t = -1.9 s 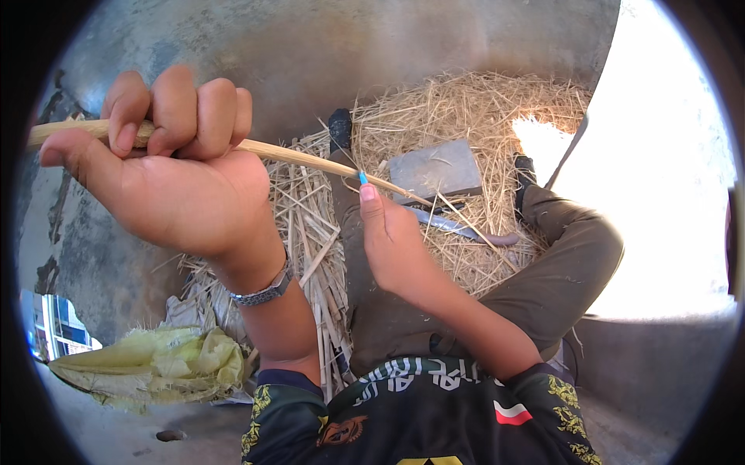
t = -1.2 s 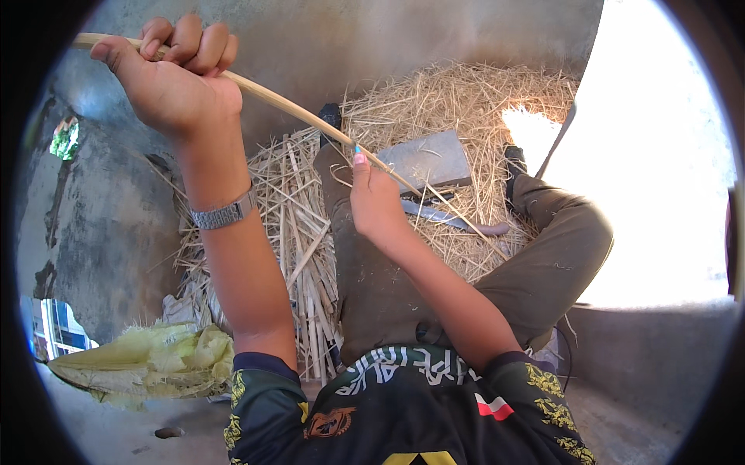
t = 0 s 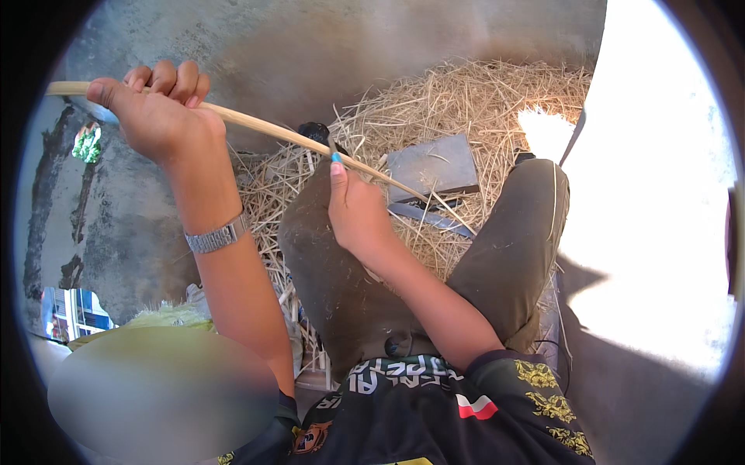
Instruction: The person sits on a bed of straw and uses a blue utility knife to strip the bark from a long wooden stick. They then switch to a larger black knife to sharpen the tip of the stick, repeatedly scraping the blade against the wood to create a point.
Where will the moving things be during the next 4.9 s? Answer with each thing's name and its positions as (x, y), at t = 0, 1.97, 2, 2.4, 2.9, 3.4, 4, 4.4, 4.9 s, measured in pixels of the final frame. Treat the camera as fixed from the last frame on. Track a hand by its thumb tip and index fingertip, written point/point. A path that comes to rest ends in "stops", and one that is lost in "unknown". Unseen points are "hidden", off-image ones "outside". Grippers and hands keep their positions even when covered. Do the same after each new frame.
long wooden stick: (262, 126) (186, 197) (187, 199) (191, 208) (173, 201) (155, 200) (182, 203) (188, 190) (204, 186)
blue utility knife: (336, 158) (350, 194) (341, 197) (359, 192) (315, 204) (306, 193) (297, 196) (331, 192) (322, 190)
left hand: (86, 94)/(148, 75) (94, 194)/(129, 172) (93, 196)/(128, 175) (97, 210)/(131, 189) (102, 207)/(126, 182) (102, 201)/(133, 168) (100, 211)/(127, 178) (102, 193)/(129, 164) (101, 186)/(125, 158)
right hand: (337, 167)/(340, 193) (352, 201)/(358, 226) (345, 204)/(352, 229) (361, 201)/(366, 224) (318, 210)/(329, 240) (311, 193)/(318, 233) (303, 201)/(307, 244) (333, 197)/(336, 230) (327, 195)/(331, 228)

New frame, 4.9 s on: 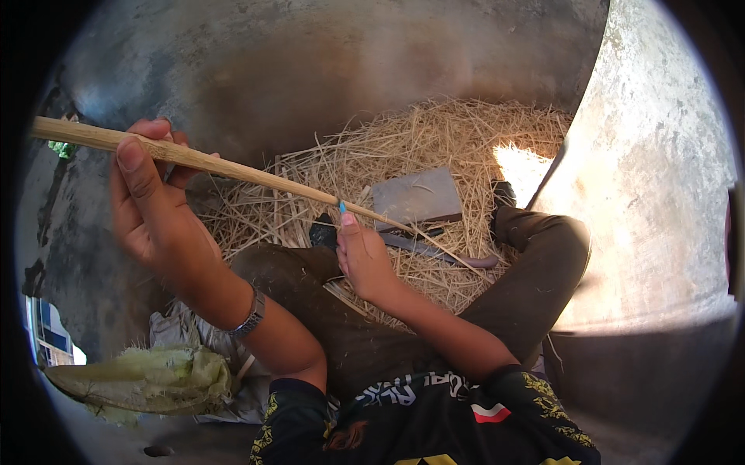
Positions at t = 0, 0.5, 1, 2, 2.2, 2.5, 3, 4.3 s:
long wooden stick: (262, 178) (250, 181) (263, 180) (257, 181) (271, 192) (277, 188) (260, 191) (262, 199)
blue utility knife: (342, 209) (326, 215) (340, 212) (332, 215) (333, 215) (358, 216) (376, 222) (353, 222)
left hand: (122, 144)/(157, 121) (132, 137)/(158, 129) (133, 133)/(155, 126) (113, 171)/(159, 144) (107, 209)/(178, 193) (105, 176)/(175, 178) (101, 174)/(179, 178) (109, 162)/(175, 182)
right hand: (350, 215)/(347, 250) (335, 221)/(329, 261) (345, 221)/(339, 248) (338, 225)/(337, 251) (337, 228)/(333, 253) (359, 224)/(351, 249) (374, 229)/(369, 254) (360, 228)/(361, 258)

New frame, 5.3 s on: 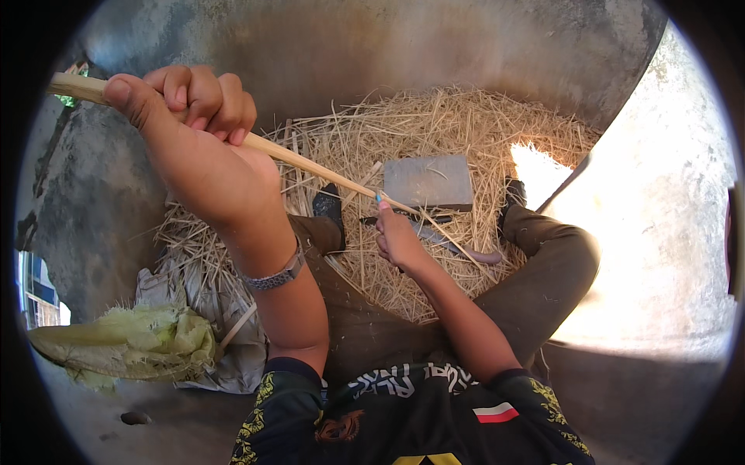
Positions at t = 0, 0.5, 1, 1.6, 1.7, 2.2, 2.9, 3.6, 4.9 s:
long wooden stick: (274, 150) (276, 154) (283, 155) (261, 152) (260, 149) (237, 156) (235, 136) (251, 110) (223, 141)
blue utility knife: (380, 199) (372, 202) (383, 202) (405, 281) stops
curved steel machete with wooden handle: (445, 242) (445, 242) (445, 242) (445, 242) (433, 236) (446, 225) (544, 94) hidden hidden
left hand: (105, 89)/(184, 97) (97, 104)/(190, 100) (94, 111)/(185, 105) (94, 117)/(182, 107) (96, 119)/(177, 107) (96, 136)/(156, 124) (103, 122)/(161, 115) (113, 100)/(163, 104) (102, 131)/(157, 122)
right hand: (380, 202)/(380, 232) (376, 208)/(370, 235) (382, 209)/(376, 228) (420, 268)/(426, 265) (451, 263)/(460, 257) (484, 250)/(500, 242) (562, 83)/(575, 69) (592, 74)/(589, 60) (440, 233)/(437, 217)

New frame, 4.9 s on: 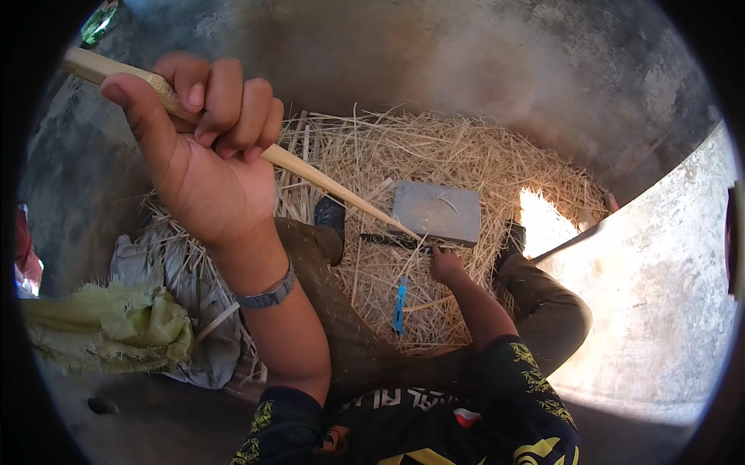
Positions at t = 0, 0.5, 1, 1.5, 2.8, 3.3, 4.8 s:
long wooden stick: (289, 162) (285, 169) (277, 176) (324, 202) (311, 198) (328, 218) (325, 198)
large black knife: (403, 242) (407, 248) (460, 251) (408, 221) (415, 240) (413, 233) (396, 239)
left hand: (105, 99)/(192, 105) (99, 114)/(190, 115) (92, 126)/(180, 126) (89, 123)/(225, 130) (79, 146)/(192, 144) (72, 171)/(191, 179) (84, 122)/(207, 132)
right hand: (437, 263)/(437, 246) (431, 270)/(432, 257) (485, 267)/(493, 269) (409, 256)/(411, 272) (409, 262)/(409, 278) (411, 259)/(412, 278) (388, 257)/(389, 271)

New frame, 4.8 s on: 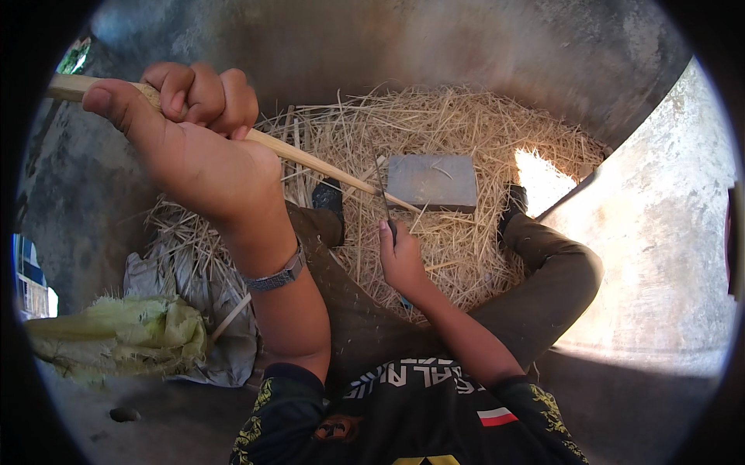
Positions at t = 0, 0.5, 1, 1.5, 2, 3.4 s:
long wooden stick: (279, 146) (278, 140) (277, 138) (284, 130) (271, 146) (279, 153)
large black knife: (385, 203) (394, 181) (396, 189) (402, 185) (425, 161) (405, 196)
left hand: (84, 113)/(178, 110) (88, 100)/(181, 95) (92, 97)/(172, 98) (87, 99)/(169, 87) (89, 115)/(158, 107) (88, 132)/(176, 111)
right hand: (384, 226)/(388, 241) (396, 222)/(397, 234) (397, 222)/(401, 241) (401, 222)/(400, 240) (423, 207)/(417, 226) (418, 224)/(418, 237)

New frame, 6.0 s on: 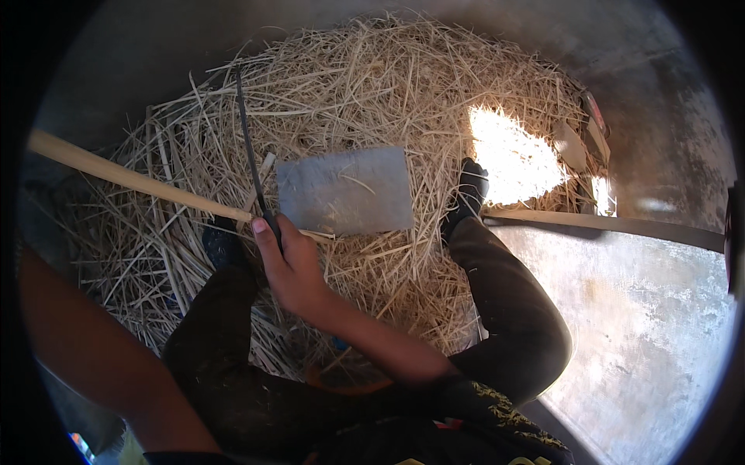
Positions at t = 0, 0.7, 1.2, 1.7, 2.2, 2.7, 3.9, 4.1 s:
long wooden stick: hidden hidden outside (141, 431) outside hidden hidden hidden
large black knife: (249, 157) (260, 211) (324, 293) (343, 307) (292, 311) (293, 292) (299, 297) (343, 296)
right hand: (258, 224)/(270, 242) (283, 267)/(285, 290) (337, 335)/(341, 347) (332, 371)/(324, 371) (316, 358)/(322, 360) (322, 339)/(329, 338) (317, 337)/(323, 327) (348, 363)/(343, 349)

